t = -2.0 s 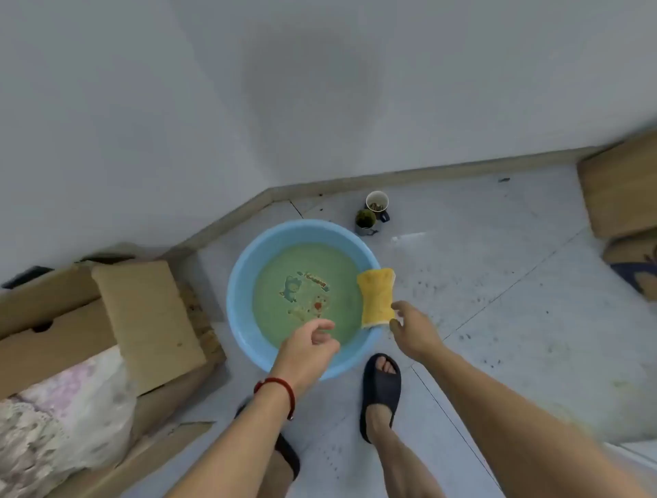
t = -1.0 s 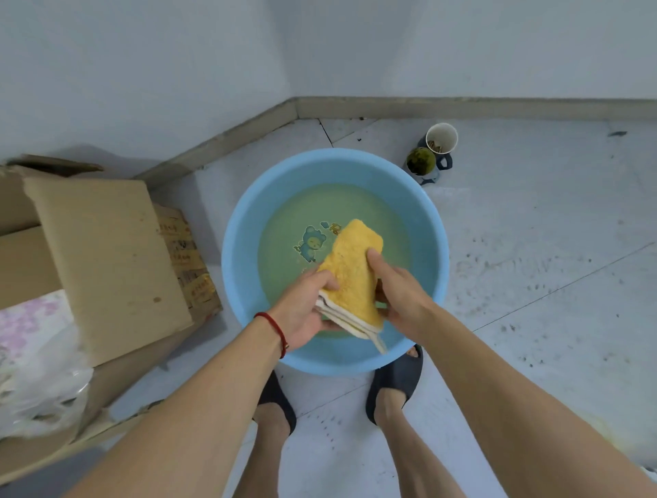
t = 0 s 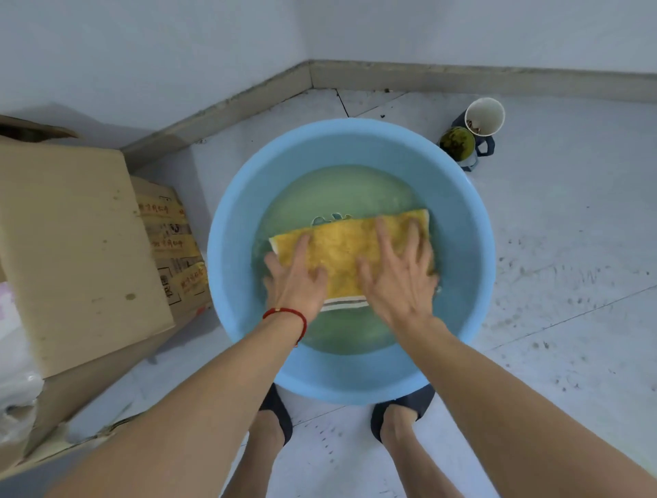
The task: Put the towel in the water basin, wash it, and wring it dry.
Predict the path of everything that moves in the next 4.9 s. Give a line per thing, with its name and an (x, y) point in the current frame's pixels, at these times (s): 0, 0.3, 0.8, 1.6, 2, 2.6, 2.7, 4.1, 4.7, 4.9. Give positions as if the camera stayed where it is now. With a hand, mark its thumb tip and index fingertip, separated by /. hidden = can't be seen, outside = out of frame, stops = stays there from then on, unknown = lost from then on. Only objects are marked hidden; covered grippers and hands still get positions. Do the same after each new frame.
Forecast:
yellow towel with white trim: (347, 257) (348, 237) (337, 256) (336, 259) (354, 249) (360, 270) (350, 270) (354, 293) (347, 320) (348, 305)
left hand: (320, 265)/(304, 228) (333, 225)/(336, 237) (307, 252)/(304, 255) (311, 239)/(315, 246) (334, 237)/(345, 265) (377, 271)/(382, 270) (341, 290)/(346, 257) (335, 347)/(329, 330) (314, 268)/(322, 268) (316, 307)/(310, 298)
right hand: (360, 260)/(378, 222) (360, 238)/(357, 232) (361, 241)/(378, 227) (348, 235)/(351, 231) (347, 228)/(357, 260) (343, 304)/(366, 228) (376, 286)/(384, 247) (373, 301)/(358, 280) (303, 356)/(304, 327) (349, 337)/(353, 325)

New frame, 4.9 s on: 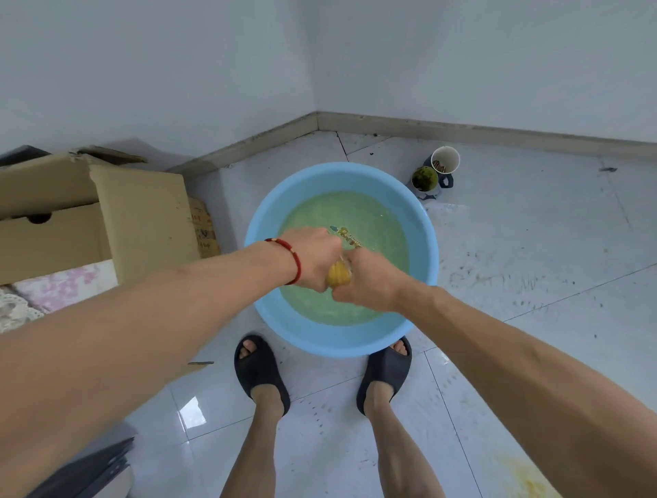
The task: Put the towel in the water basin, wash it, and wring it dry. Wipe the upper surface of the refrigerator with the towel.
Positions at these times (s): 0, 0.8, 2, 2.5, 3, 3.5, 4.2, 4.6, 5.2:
yellow towel with white trim: (340, 273) (352, 292) (341, 284) hidden hidden hidden hidden hidden hidden
left hand: (320, 277)/(318, 269) (337, 252)/(343, 255) (354, 307)/(344, 299) unknown
right hand: (340, 292)/(342, 285) (331, 293)/(322, 296) (359, 283)/(356, 262) unknown

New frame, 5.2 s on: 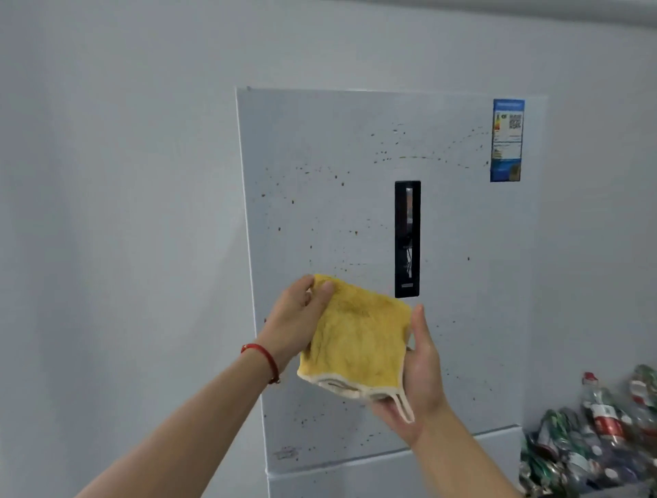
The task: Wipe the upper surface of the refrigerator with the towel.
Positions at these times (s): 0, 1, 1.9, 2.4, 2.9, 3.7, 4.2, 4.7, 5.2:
yellow towel with white trim: (356, 339) (284, 130) (317, 134) (492, 131) (439, 148) (509, 208) (263, 221) (376, 231) (424, 242)
left hand: (332, 281)/(326, 304) (217, 117)/(217, 107) (298, 149)/(294, 112) (379, 158)/(379, 124) (328, 133)/(324, 94) (287, 170)/(289, 140) (210, 219)/(220, 200) (222, 257)/(241, 227) (277, 260)/(286, 226)
right hand: (411, 304)/(352, 315) (254, 141)/(263, 92) (289, 159)/(289, 112) (465, 135)/(487, 93) (410, 148)/(438, 107) (494, 188)/(531, 177) (241, 250)/(225, 209) (351, 223)/(385, 196) (399, 249)/(410, 210)

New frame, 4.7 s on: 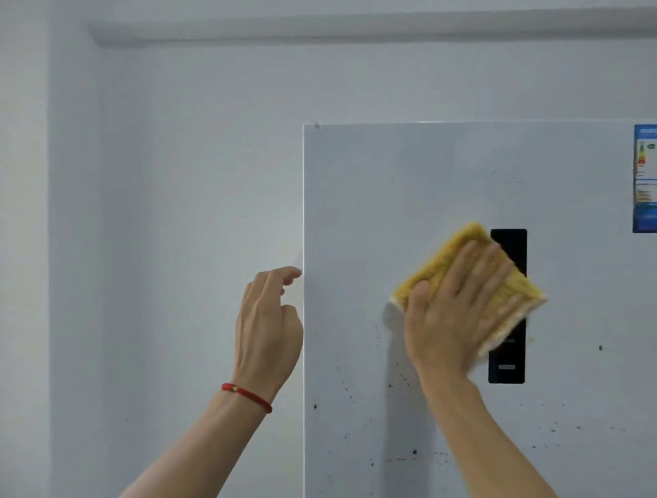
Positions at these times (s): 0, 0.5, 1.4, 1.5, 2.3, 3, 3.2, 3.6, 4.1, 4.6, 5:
yellow towel with white trim: (467, 293) (535, 311) outside outside (402, 338) (507, 371) (354, 375) (624, 375) (506, 331) (575, 335) (342, 378)
left hand: (274, 313)/(297, 276) (338, 321)/(350, 278) (449, 354)/(467, 317) (438, 354)/(453, 320) (299, 377)/(308, 348) (282, 378)/(286, 343) (291, 385)/(286, 348) (389, 399)/(397, 350) (457, 376)/(465, 332) (395, 380)/(403, 333) (294, 449)/(293, 391)
right hand: (433, 280)/(479, 247) (497, 316)/(513, 266) outside outside (367, 342)/(393, 297) (482, 354)/(532, 334) (321, 387)/(326, 339) (586, 372)/(620, 334) (461, 349)/(480, 300) (538, 329)/(582, 297) (344, 403)/(307, 378)

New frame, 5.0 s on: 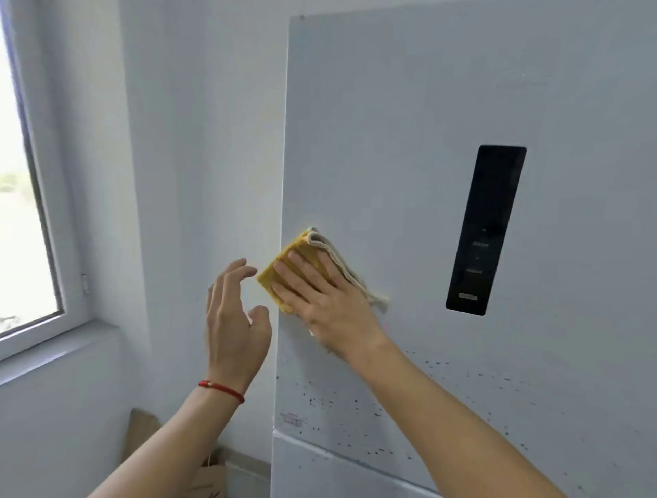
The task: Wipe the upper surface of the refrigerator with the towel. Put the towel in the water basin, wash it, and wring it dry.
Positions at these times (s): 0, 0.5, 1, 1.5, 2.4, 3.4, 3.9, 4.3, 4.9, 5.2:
yellow towel with white trim: (313, 279) (103, 477) hidden hidden outside outside outside outside outside outside
left hand: (251, 316)/(256, 274) (59, 497)/(67, 496) unknown
right hand: (312, 299)/(280, 272) (134, 416)/(106, 435) outside unknown

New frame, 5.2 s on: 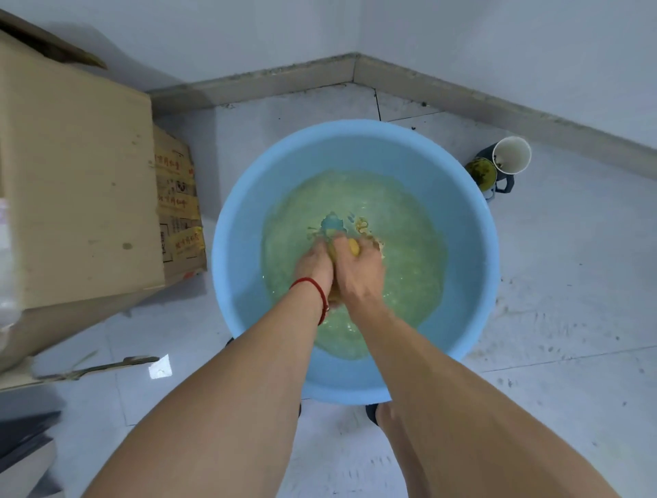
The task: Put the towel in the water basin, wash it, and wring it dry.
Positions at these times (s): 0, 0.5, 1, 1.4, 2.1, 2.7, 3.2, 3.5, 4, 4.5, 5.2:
yellow towel with white trim: (347, 249) (371, 261) (345, 256) (384, 247) (363, 286) (403, 330) (368, 297) (406, 315) (368, 310) (364, 299) (387, 314)
left hand: (323, 232)/(339, 258) (358, 230)/(354, 252) (301, 242)/(314, 247) (380, 295)/(391, 247) (347, 310)/(337, 306) (347, 297)/(384, 281) (358, 336)/(354, 322) (354, 288)/(370, 287) (332, 281)/(337, 291) (342, 304)/(336, 304) (344, 265)/(359, 275)
right hand: (337, 231)/(336, 253) (398, 246)/(400, 230) (389, 268)/(371, 233) (451, 243)/(409, 231) (382, 303)/(371, 277) (386, 315)/(337, 345) (392, 301)/(380, 271) (410, 268)/(386, 298) (358, 353)/(370, 351) (369, 318)/(370, 302) (349, 368)/(339, 344)

